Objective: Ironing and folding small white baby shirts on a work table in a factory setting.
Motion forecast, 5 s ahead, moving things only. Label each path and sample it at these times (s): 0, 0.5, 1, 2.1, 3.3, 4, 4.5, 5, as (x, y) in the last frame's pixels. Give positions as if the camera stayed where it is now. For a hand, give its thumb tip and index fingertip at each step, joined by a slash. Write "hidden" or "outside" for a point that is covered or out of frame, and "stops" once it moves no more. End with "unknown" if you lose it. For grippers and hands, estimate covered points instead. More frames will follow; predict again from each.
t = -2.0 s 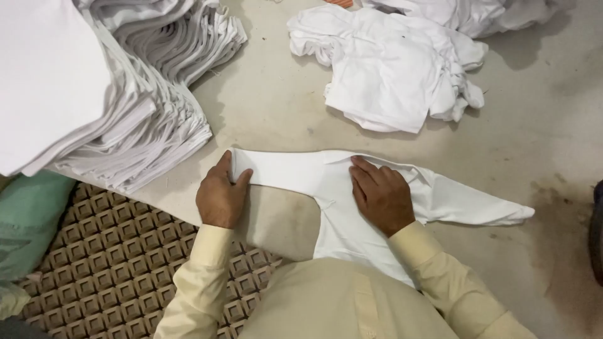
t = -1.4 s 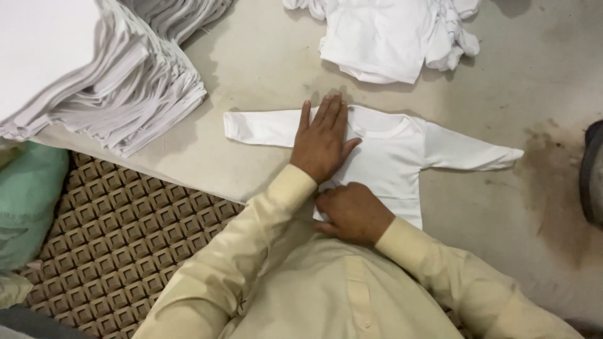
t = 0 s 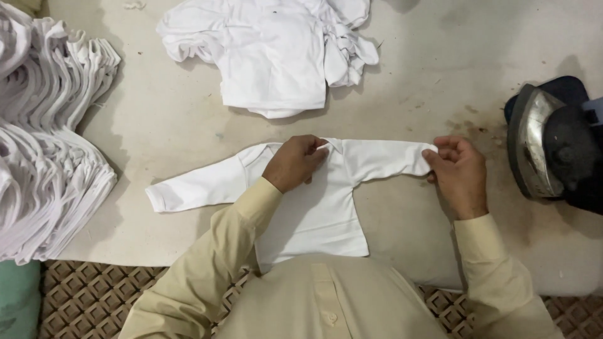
black and steel steam iron: (561, 146) (561, 146) (561, 146) (546, 150) (331, 159) (256, 171) (183, 206) (156, 224)
left hand: (323, 152)/(323, 149) (321, 143)/(324, 135) (333, 150)/(337, 132) (355, 173)/(338, 133) (323, 255)/(322, 238) (154, 209)/(146, 189) (124, 208)/(107, 205) (117, 220)/(82, 216)
right hand: (426, 153)/(436, 143) (437, 152)/(438, 132) (436, 150)/(433, 137) (551, 133)/(575, 118) (303, 130)/(327, 124) (243, 183)/(249, 161) (155, 220)/(167, 195) (134, 227)/(150, 200)

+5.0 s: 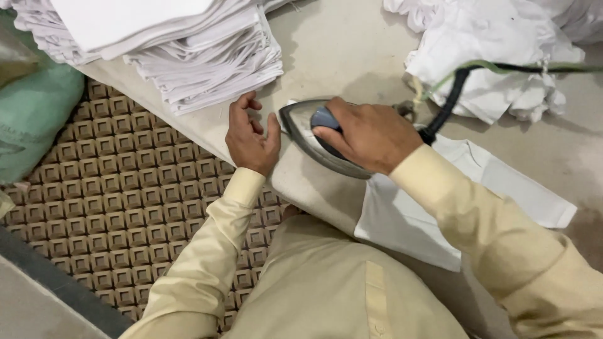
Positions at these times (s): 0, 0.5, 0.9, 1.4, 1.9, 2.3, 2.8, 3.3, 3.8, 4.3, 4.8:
white long-sleeved baby shirt: (416, 196) (416, 196) (416, 196) (416, 196) (416, 196) (416, 196) (416, 196) (416, 196) (387, 181) outside outside
black and steel steam iron: (339, 138) (381, 206) (415, 159) (422, 249) (436, 262) (502, 231) (503, 288) outside outside stops
left hand: (271, 116)/(252, 94) (296, 120)/(265, 94) (294, 122)/(269, 99) (295, 121)/(273, 99) (295, 120)/(274, 97) (419, 214)/(415, 176) (417, 226)/(417, 179) (382, 165)/(373, 141) (244, 89)/(235, 85) outside (7, 1)/(28, 62)
right hand: (317, 130)/(332, 116) (367, 206)/(382, 186) (411, 113)/(431, 125) (398, 258)/(404, 236) (410, 269)/(422, 247) (515, 200)/(526, 207) (506, 276)/(510, 275) outside (477, 183)/(484, 167) outside (332, 69)/(329, 40)

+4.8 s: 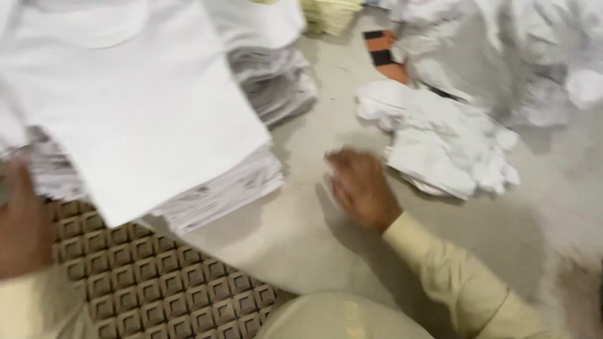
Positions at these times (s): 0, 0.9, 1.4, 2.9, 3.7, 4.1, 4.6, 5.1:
white long-sleeved baby shirt: (443, 141) (455, 147) (482, 230) (414, 269) outside (487, 230) (427, 276) (431, 275)
left hand: (18, 164)/(32, 216) (423, 291)/(421, 285) (542, 278)/(561, 263) (354, 308)/(362, 298) (414, 274)/(430, 272) (419, 284)/(427, 273) (381, 196)/(374, 175) (336, 218)/(321, 213)
right hand: (332, 181)/(327, 159) (517, 183)/(512, 185) (542, 285)/(526, 269) outside/(472, 321) outside/(550, 336) (558, 323)/(540, 302) (506, 258)/(498, 232) (485, 259)/(478, 256)

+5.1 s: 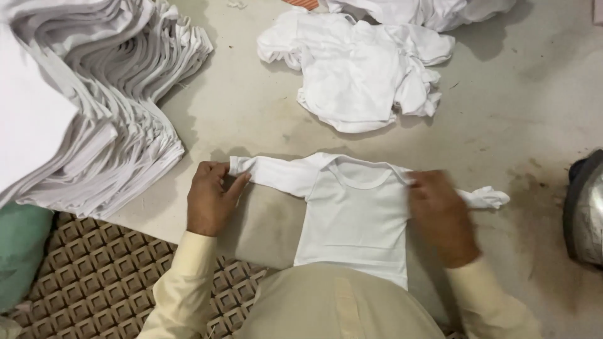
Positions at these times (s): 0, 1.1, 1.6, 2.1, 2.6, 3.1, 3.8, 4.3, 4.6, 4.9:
black and steel steam iron: (588, 212) (588, 212) (588, 212) (588, 212) (588, 212) (588, 212) (588, 212) (588, 212) (588, 212) (602, 218)
left hand: (247, 176)/(236, 173) (220, 184)/(199, 166) (276, 186)/(268, 160) (342, 225)/(327, 181) (371, 180)/(381, 163) (389, 164)/(390, 172) (384, 158)/(392, 147) (419, 205)/(407, 159) stops
right hand: (415, 191)/(410, 189) (328, 193)/(322, 177) (313, 244)/(319, 236) (327, 291)/(322, 263) (488, 193)/(515, 166) (484, 188)/(491, 174) (496, 193)/(495, 179) (434, 196)/(461, 169) (528, 194)/(571, 162) outside

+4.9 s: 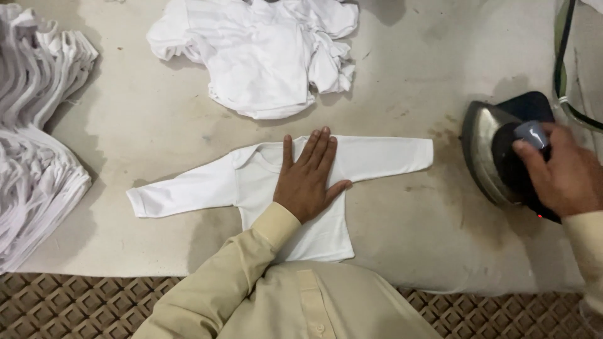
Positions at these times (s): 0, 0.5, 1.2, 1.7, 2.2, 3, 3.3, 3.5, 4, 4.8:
black and steel steam iron: (514, 158) (351, 169) (310, 155) (270, 166) (176, 199) (261, 216) (228, 218) (261, 278) (338, 203) (524, 154)
white long-sleeved baby shirt: (292, 200) (293, 202) (279, 207) (287, 205) (284, 211) (293, 205) stops
left hand: (350, 181)/(333, 137) (242, 157)/(232, 156) (198, 183)/(164, 159) (136, 207)/(125, 192) (113, 209)/(99, 195) (126, 207)/(92, 204) (122, 212)/(95, 207) (123, 211)/(97, 206) (126, 210)/(100, 204) (123, 201)/(103, 202)
right hand: (521, 144)/(541, 130) (338, 159)/(347, 141) (300, 150)/(311, 125) (261, 173)/(258, 152) (147, 211)/(152, 185) (244, 191)/(272, 175) (203, 193)/(229, 181) (250, 310)/(261, 280) (333, 162)/(358, 164) (554, 113)/(546, 129)

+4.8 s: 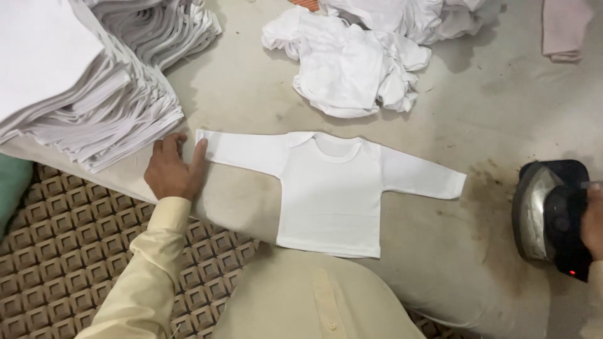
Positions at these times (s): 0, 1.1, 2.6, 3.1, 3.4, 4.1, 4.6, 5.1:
black and steel steam iron: (554, 217) hidden (540, 208) stops
white long-sleeved baby shirt: (332, 195) (6, 15) (19, 43) stops
white long-sleeved baby shirt: (341, 68) (341, 68) (315, 132) (281, 190) (277, 193) (343, 101) (353, 143) (343, 198)
left hand: (203, 141)/(184, 139) outside (289, 193)/(300, 181) (251, 218)/(235, 188) (233, 234)/(234, 219) (167, 174)/(181, 179) (241, 155)/(257, 133) (283, 244)/(290, 229)
right hand: (590, 183)/(579, 198) outside (300, 102)/(293, 99) (322, 236)/(329, 236) (309, 228)/(314, 226) (451, 241)/(446, 256) (473, 219)/(445, 197) (384, 264)/(379, 248)

